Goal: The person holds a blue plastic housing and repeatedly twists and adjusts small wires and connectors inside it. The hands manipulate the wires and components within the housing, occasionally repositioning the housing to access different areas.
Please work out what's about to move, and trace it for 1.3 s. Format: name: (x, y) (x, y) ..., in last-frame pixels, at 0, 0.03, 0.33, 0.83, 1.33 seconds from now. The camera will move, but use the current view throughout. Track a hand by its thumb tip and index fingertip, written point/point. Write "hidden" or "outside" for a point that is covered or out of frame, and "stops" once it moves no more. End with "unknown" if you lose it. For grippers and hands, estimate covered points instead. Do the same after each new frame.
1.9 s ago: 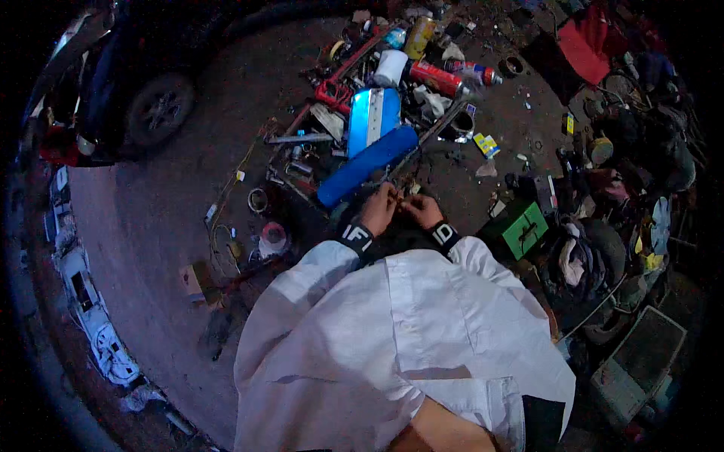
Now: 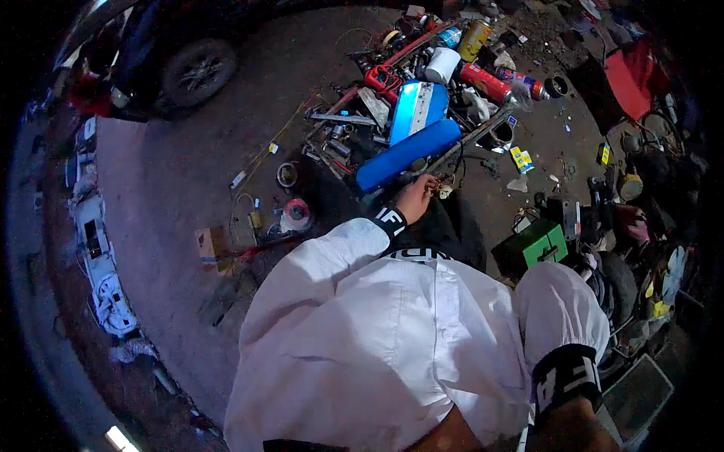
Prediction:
right hand: (557, 446)/outside (554, 448)/outside outside outside (577, 340)/(623, 348)

